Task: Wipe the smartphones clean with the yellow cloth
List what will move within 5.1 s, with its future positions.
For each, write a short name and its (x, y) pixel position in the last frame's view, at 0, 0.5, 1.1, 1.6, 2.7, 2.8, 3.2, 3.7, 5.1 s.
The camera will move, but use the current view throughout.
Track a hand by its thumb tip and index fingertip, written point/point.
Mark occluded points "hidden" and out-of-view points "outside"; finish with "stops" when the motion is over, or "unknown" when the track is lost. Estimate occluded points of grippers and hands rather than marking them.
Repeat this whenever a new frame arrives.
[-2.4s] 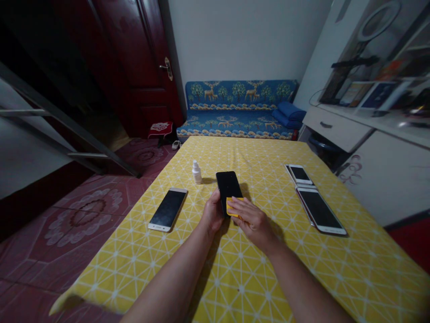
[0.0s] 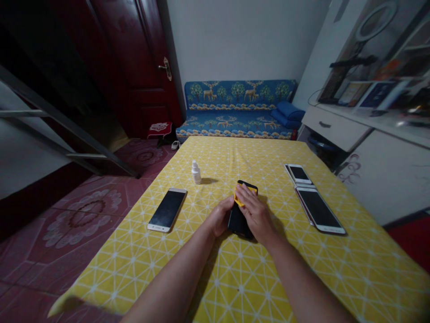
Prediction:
black smartphone: (242, 211) (242, 210) (232, 192) (228, 192) (242, 209) (242, 210) (245, 219) (244, 209) (236, 207)
yellow cloth: (239, 196) (244, 192) (231, 205) (230, 210) (251, 190) (251, 190) (244, 192) (267, 198) (252, 190)
left hand: (237, 199)/(243, 196) (236, 200)/(242, 196) (224, 192)/(228, 191) (220, 190)/(226, 187) (237, 200)/(243, 196) (238, 201)/(244, 197) (243, 206)/(245, 209) (235, 200)/(242, 197) (235, 201)/(236, 202)
right hand: (242, 204)/(233, 189) (242, 203)/(234, 188) (231, 220)/(219, 207) (236, 226)/(222, 221) (254, 199)/(247, 189) (253, 199)/(246, 187) (245, 204)/(235, 191) (265, 193)/(264, 204) (255, 201)/(248, 188)

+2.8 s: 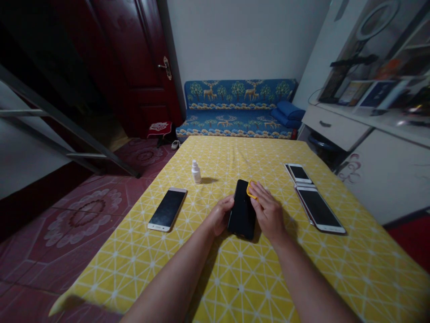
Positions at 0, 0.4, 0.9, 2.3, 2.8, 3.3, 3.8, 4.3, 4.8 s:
black smartphone: (243, 209) (245, 219) (244, 209) (237, 207) (251, 216) (253, 217) (237, 193) (232, 191) (232, 192)
yellow cloth: (251, 189) (245, 192) (267, 198) (252, 190) (261, 190) (259, 192) (262, 203) (249, 192) (250, 191)
left hand: (239, 201)/(244, 197) (244, 205)/(246, 208) (235, 199)/(242, 197) (235, 201)/(236, 202) (240, 211)/(245, 207) (241, 214)/(245, 209) (230, 198)/(230, 194) (228, 196)/(227, 191) (230, 197)/(225, 197)
right hand: (253, 199)/(246, 186) (245, 203)/(235, 191) (265, 193)/(264, 204) (256, 200)/(248, 187) (264, 195)/(257, 185) (260, 195)/(253, 187) (264, 198)/(256, 191) (250, 208)/(246, 190) (252, 204)/(249, 187)

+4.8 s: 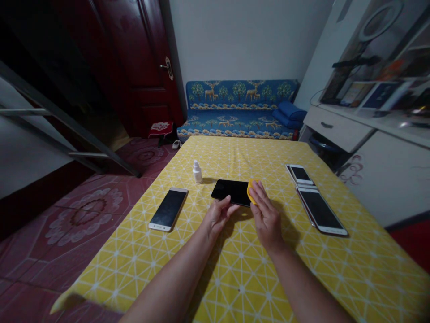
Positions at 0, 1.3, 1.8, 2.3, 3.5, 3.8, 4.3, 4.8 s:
black smartphone: (232, 192) (246, 195) (252, 228) (247, 219) (240, 208) (244, 219) (236, 202) (231, 197)
yellow cloth: (251, 192) (268, 201) (261, 195) (263, 194) (250, 191) (259, 189) (245, 197) (244, 203)
left hand: (230, 197)/(226, 198) (218, 187)/(241, 194) (245, 210)/(252, 206) (244, 208)/(246, 205) (237, 201)/(239, 198) (242, 209)/(245, 205) (232, 196)/(232, 193) (228, 193)/(226, 193)
right hand: (253, 205)/(250, 188) (265, 198)/(265, 190) (262, 199)/(260, 192) (264, 195)/(261, 188) (256, 202)/(247, 192) (263, 198)/(256, 189) (252, 207)/(244, 200) (253, 215)/(243, 207)

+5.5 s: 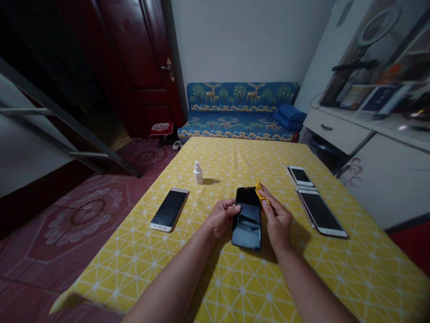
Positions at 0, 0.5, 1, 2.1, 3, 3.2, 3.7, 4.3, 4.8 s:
black smartphone: (247, 218) (236, 201) (232, 197) (240, 214) (239, 215) stops
yellow cloth: (260, 190) (248, 201) (245, 197) (242, 202) (237, 210) (235, 207) (239, 198) (231, 195) (231, 196)
left hand: (244, 208)/(247, 204) (232, 196)/(231, 192) (228, 194)/(223, 200) (236, 205)/(235, 198) (228, 205)/(230, 205) stops
right hand: (263, 200)/(258, 192) (253, 210)/(245, 203) (252, 211)/(244, 202) (249, 209)/(238, 202) (241, 214)/(232, 203) (242, 212)/(231, 205) (244, 204)/(238, 195) (234, 197)/(227, 192) (235, 199)/(226, 194)

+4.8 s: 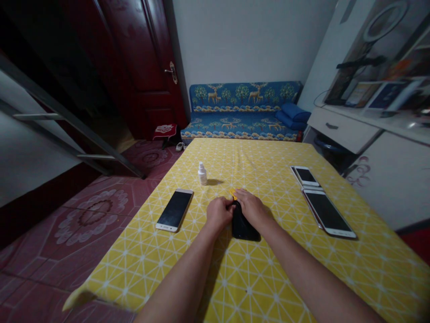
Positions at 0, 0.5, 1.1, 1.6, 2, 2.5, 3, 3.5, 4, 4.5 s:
yellow cloth: (235, 196) (234, 198) (233, 198) (237, 206) (237, 219) (247, 235) (245, 212) (249, 197) (265, 215) (266, 217)
left hand: (234, 207)/(235, 205) (232, 207)/(230, 196) (224, 203)/(230, 188) (226, 206)/(235, 195) (223, 209)/(235, 195) (224, 208)/(236, 195) (225, 205)/(237, 196) (229, 205)/(238, 196) (242, 210)/(237, 196) (241, 209)/(236, 198)
right hand: (240, 200)/(230, 195) (240, 204)/(229, 199) (241, 207)/(227, 202) (242, 216)/(227, 212) (248, 232)/(227, 225) (266, 252)/(241, 241) (253, 219)/(240, 213) (255, 201)/(247, 196) (263, 207)/(261, 203) (263, 206)/(258, 205)

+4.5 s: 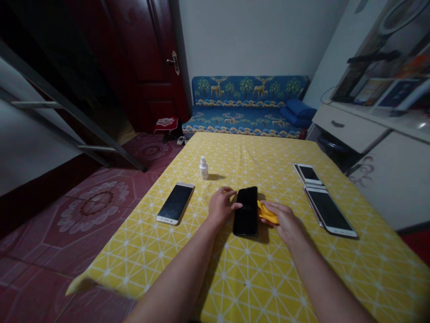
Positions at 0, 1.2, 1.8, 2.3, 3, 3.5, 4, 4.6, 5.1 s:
yellow cloth: (267, 214) (269, 198) (268, 198) (257, 199) (248, 199) (235, 187) (241, 199) (239, 190) (249, 207)
left hand: (242, 204)/(238, 193) (239, 201)/(241, 197) (240, 200)/(239, 201) (241, 210)/(232, 192) (243, 216)/(236, 195) stops
right hand: (264, 203)/(260, 201) (272, 196)/(271, 189) (272, 196)/(271, 189) (263, 203)/(254, 197) (256, 207)/(244, 202) (242, 195)/(230, 189) (247, 209)/(231, 203) (244, 201)/(232, 196) (260, 219)/(241, 209)

